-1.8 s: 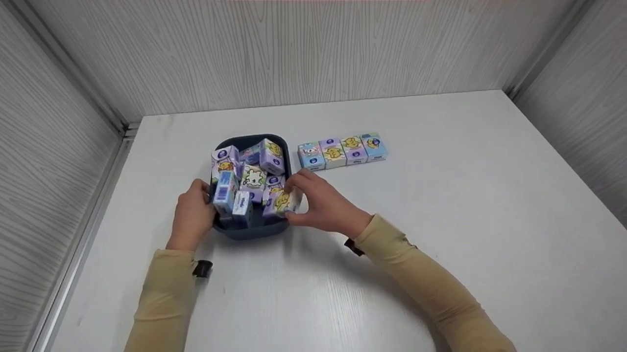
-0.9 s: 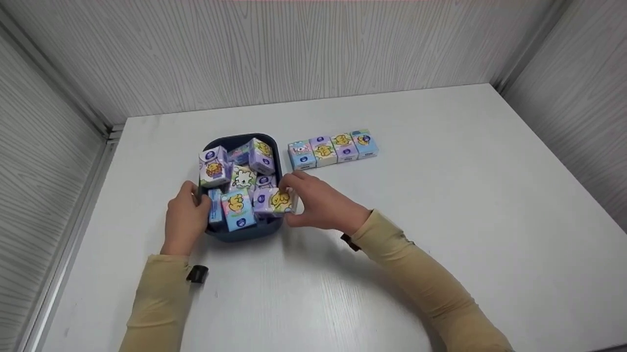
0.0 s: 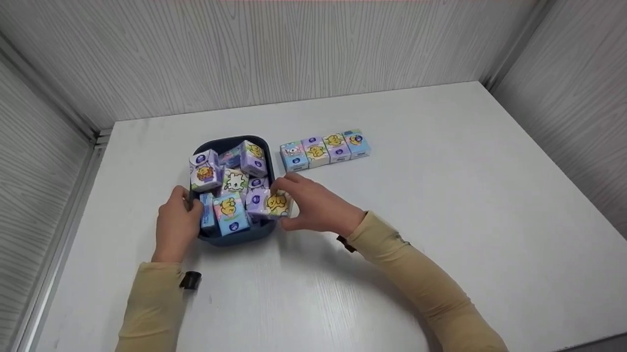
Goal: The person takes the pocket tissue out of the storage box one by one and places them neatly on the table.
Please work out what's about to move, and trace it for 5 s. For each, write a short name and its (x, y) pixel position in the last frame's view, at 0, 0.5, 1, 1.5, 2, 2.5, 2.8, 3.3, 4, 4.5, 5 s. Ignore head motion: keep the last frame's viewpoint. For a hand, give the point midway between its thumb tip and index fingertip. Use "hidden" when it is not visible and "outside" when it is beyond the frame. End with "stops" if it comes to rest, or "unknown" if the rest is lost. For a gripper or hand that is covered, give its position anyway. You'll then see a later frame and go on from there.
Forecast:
purple tissue pack with yellow cartoon on a white end: (268, 203) (307, 166) (389, 139) (388, 147) (382, 143) (374, 139) stops
right hand: (273, 204) (308, 167) (387, 138) (388, 148) (381, 145) (376, 140) (374, 143) (374, 144) (317, 148) (249, 186) (231, 204)

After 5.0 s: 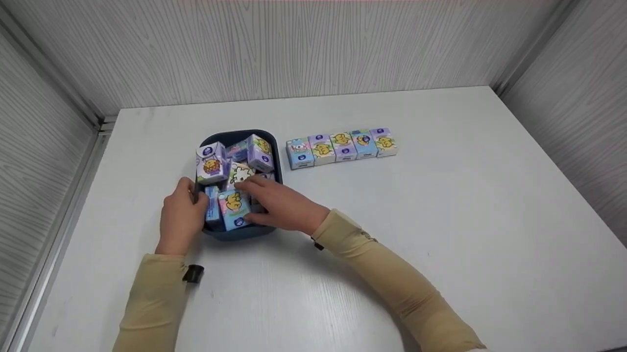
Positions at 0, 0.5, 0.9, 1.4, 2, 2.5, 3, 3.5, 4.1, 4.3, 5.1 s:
blue tissue pack with yellow cartoon: (235, 208) (235, 209) (235, 210) (236, 210) (243, 189) (292, 168) (319, 184) (315, 189) (314, 188) (311, 185) (307, 179)
right hand: (237, 198) (236, 201) (236, 202) (236, 201) (243, 182) (291, 160) (317, 173) (315, 183) (313, 191) (312, 188) (311, 182)

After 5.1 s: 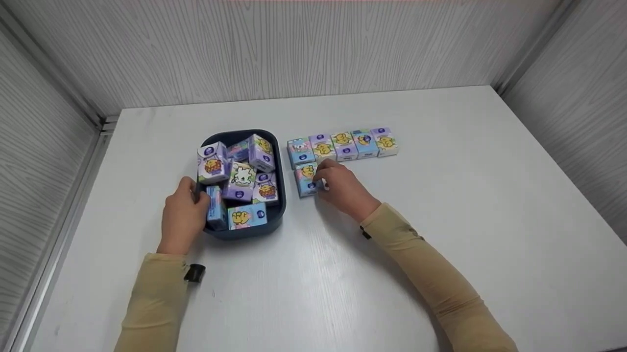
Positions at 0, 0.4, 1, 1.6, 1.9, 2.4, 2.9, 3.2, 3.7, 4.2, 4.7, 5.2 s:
purple tissue pack with yellow cartoon: (261, 153) (261, 153) (261, 153) (259, 152) (257, 152) (256, 152) (253, 150) (254, 148) (261, 143) (323, 143) (345, 175) (344, 187)
right hand: (312, 182) (311, 181) (296, 170) (254, 156) (252, 154) (250, 154) (248, 149) (248, 146) (264, 140) (324, 139) (341, 173) (343, 189)

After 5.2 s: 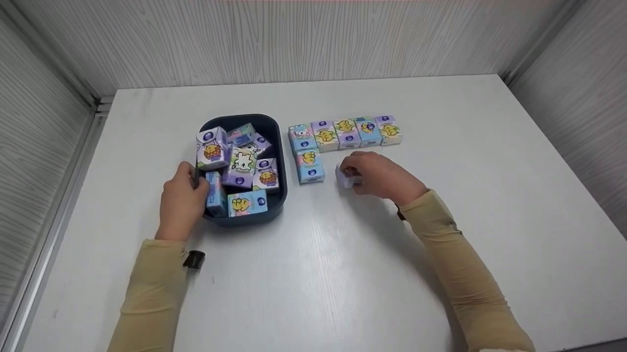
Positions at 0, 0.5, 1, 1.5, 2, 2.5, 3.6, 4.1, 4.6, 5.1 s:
purple tissue pack with yellow cartoon: (346, 176) (346, 173) (345, 171) (336, 165) (336, 164) (333, 162) hidden (334, 161) stops
right hand: (345, 178) (342, 176) (345, 175) (338, 168) (344, 171) (341, 168) (303, 163) (244, 196) stops

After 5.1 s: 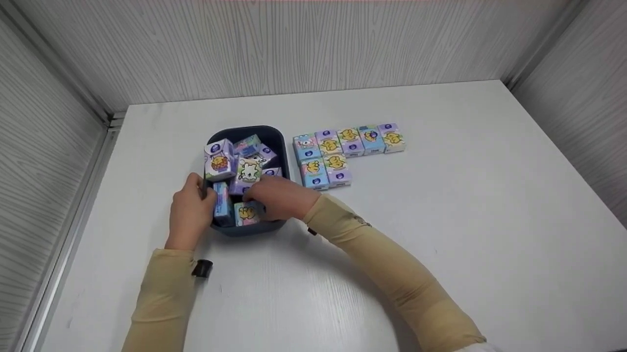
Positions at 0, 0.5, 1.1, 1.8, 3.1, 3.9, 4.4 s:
blue tissue pack with yellow cartoon: (250, 213) (248, 209) (249, 197) (309, 162) (379, 174) (372, 176) (362, 170)
right hand: (250, 205) (248, 204) (248, 192) (303, 160) (374, 171) (372, 174) (365, 170)

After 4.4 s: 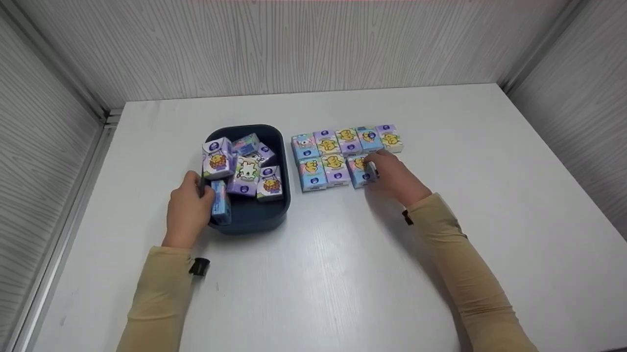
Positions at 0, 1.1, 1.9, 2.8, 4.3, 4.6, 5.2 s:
purple tissue pack with white cartoon: (245, 175) (245, 175) (240, 170) (337, 144) hidden (381, 162) (381, 162)
right hand: (363, 170) (258, 164) (243, 166) (333, 145) (321, 153) (278, 153) (221, 157)

